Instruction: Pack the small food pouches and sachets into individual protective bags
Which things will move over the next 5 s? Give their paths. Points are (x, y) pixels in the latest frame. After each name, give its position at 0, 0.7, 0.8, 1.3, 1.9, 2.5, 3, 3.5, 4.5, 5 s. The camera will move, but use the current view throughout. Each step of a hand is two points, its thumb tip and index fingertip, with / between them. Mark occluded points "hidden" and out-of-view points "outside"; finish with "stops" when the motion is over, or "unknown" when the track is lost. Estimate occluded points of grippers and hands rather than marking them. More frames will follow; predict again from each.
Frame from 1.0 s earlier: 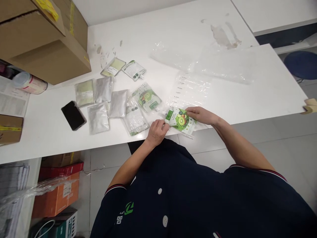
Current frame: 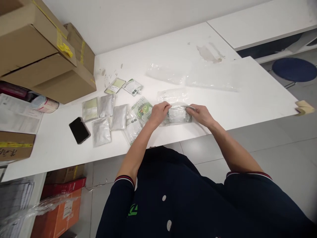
green kiwi spout pouch: (177, 114) (175, 114) (178, 117) (178, 112) (180, 111) (181, 119) (176, 112) (172, 115) (168, 113) (157, 101)
clear air-column bag: (175, 106) (173, 104) (175, 108) (179, 111) (180, 111) (181, 119) (176, 112) (172, 114) (167, 113) (156, 101)
left hand: (170, 106)/(171, 109) (162, 121)/(170, 114) (165, 123)/(172, 117) (169, 113)/(161, 104) (171, 114)/(169, 113) (184, 121)/(172, 117) (177, 113)/(170, 112) (168, 105)/(168, 102) (162, 102)/(161, 103) (153, 108)/(149, 100)
right hand: (187, 109)/(188, 114) (183, 111)/(178, 110) (189, 119)/(182, 113) (194, 110)/(192, 114) (192, 108)/(193, 107) (190, 106)/(192, 106) (192, 101)/(194, 96) (176, 105)/(174, 100) (171, 97)/(173, 100) (153, 90)/(154, 92)

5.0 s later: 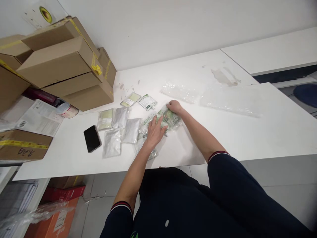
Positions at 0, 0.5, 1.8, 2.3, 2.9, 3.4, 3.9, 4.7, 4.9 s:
green kiwi spout pouch: (147, 102) (147, 102) (147, 102) (147, 102) (147, 102) (147, 102) (144, 97) (213, 126) (202, 133)
clear plastic protective bag: (180, 93) (177, 91) (183, 120) (183, 121) (189, 105) (196, 119) (196, 116) (206, 120) (206, 124)
left hand: (167, 125)/(163, 116) (170, 127)/(168, 119) (175, 121)/(176, 123) (171, 124)/(171, 125) (166, 128)/(166, 129) (192, 136)/(193, 142) (190, 139)/(188, 139) (187, 138)/(189, 141) (190, 143)/(192, 147)
right hand: (167, 106)/(168, 108) (176, 100)/(180, 91) (191, 123)/(195, 111) (201, 115)/(203, 113) (226, 94)/(224, 95) (167, 97)/(170, 92) (146, 100)/(147, 97) (222, 127)/(219, 125) (210, 131)/(205, 129)

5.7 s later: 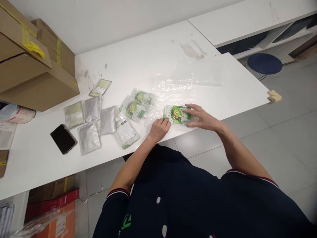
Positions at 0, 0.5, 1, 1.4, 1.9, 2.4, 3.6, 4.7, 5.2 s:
green kiwi spout pouch: (178, 114) (181, 120) (178, 108) (178, 109) (182, 111) (172, 104) (188, 111) (158, 112) (161, 121)
clear plastic protective bag: (173, 98) (172, 104) (173, 101) (170, 102) (176, 105) (167, 105) (181, 111) (152, 103) (162, 113)
left hand: (166, 123)/(168, 123) (166, 121)/(167, 124) (170, 112)/(171, 107) (165, 119)/(173, 106) (170, 114)/(172, 110) (152, 102)/(152, 98) (158, 114)/(163, 104) (152, 102)/(152, 105) (163, 114)/(162, 113)
right hand: (186, 125)/(181, 111) (192, 120)/(187, 119) (182, 102)/(186, 106) (182, 102)/(181, 96) (190, 113)/(186, 111) (180, 99)/(183, 96) (197, 108)/(200, 107) (168, 116)/(170, 115) (159, 99)/(162, 93)

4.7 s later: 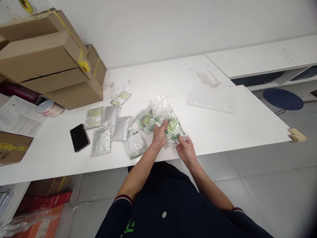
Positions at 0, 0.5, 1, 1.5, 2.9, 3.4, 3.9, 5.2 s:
green kiwi spout pouch: (171, 128) (174, 138) (170, 136) (169, 136) (143, 95) (144, 98) stops
clear plastic protective bag: (166, 119) (175, 130) (170, 127) (170, 127) (143, 95) (144, 98) stops
silver and pale green sachet: (121, 99) (121, 99) (121, 99) (121, 99) (121, 99) (122, 95) (133, 82) (181, 136)
clear bubble wrap bag: (212, 100) (212, 100) (212, 100) (212, 100) (212, 100) (212, 100) (206, 100) (189, 118)
left hand: (168, 119)/(167, 121) (177, 132)/(176, 131) (172, 128)/(170, 130) (172, 128)/(170, 127) (127, 107)/(125, 106) (123, 104)/(121, 100) (129, 89)/(128, 95) (174, 136)/(176, 137)
right hand: (181, 134)/(182, 133) (176, 118)/(180, 113) (183, 108)/(184, 103) (175, 125)/(171, 116) (145, 91)/(148, 90) (181, 103)/(181, 101) (204, 105)/(200, 103) (197, 128)/(199, 129)

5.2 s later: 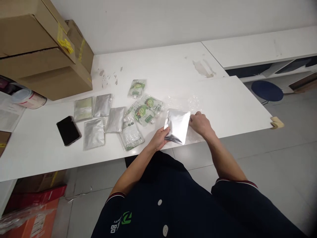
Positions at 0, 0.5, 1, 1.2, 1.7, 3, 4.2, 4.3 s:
silver and pale green sachet: (177, 126) (157, 108) (185, 124) (185, 127) (186, 132) (181, 130) (183, 136) (183, 136)
clear bubble wrap bag: (184, 109) (209, 93) (193, 112) (192, 115) (193, 119) (191, 123) (191, 127) (191, 126)
left hand: (169, 126)/(171, 128) (153, 114)/(154, 118) (179, 127)/(184, 122) (178, 142)/(180, 127) (171, 137)/(177, 133) (170, 136)/(174, 120) (187, 123)/(180, 124) (186, 123)/(180, 125)
right hand: (192, 118)/(193, 119) (199, 109)/(202, 110) (184, 131)/(185, 133) (187, 136)/(187, 137) (188, 142)/(185, 142) (199, 140)/(184, 129) (191, 128)/(190, 123) (192, 127)/(194, 122)

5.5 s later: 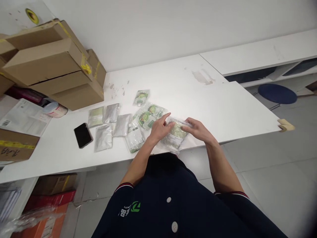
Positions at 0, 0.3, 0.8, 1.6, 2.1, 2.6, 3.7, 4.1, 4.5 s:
green kiwi spout pouch: (157, 111) (157, 111) (157, 111) (157, 111) (157, 111) (154, 101) (170, 110) stops
clear air-column bag: (158, 111) (158, 111) (158, 111) (158, 111) (157, 111) (154, 97) (191, 101) (196, 98) (196, 98)
silver and pale green sachet: (176, 133) (174, 132) (172, 118) (172, 118) (172, 119) (174, 120) stops
clear bubble wrap bag: (176, 135) (173, 135) (171, 119) (205, 55) (225, 103) stops
green kiwi spout pouch: (147, 120) (147, 120) (147, 120) (147, 120) (147, 120) (147, 120) (147, 115) (154, 120) (154, 120)
clear air-column bag: (147, 120) (147, 120) (147, 120) (147, 120) (147, 120) (147, 120) (146, 111) (148, 87) (196, 91)
left hand: (174, 123)/(169, 112) (173, 128)/(171, 125) (168, 119)/(165, 111) (141, 109)/(143, 109) (148, 110)/(146, 110) (149, 93)/(149, 90) (138, 102)/(137, 103) (145, 82)/(142, 82) (141, 102)/(140, 99)
right hand: (182, 127)/(185, 127) (178, 124)/(181, 123) (182, 102)/(175, 110) (224, 29)/(207, 16) (168, 123)/(171, 116) (172, 119)/(174, 114) (187, 109)/(189, 108) (164, 94)/(166, 81) (198, 81)/(208, 74)

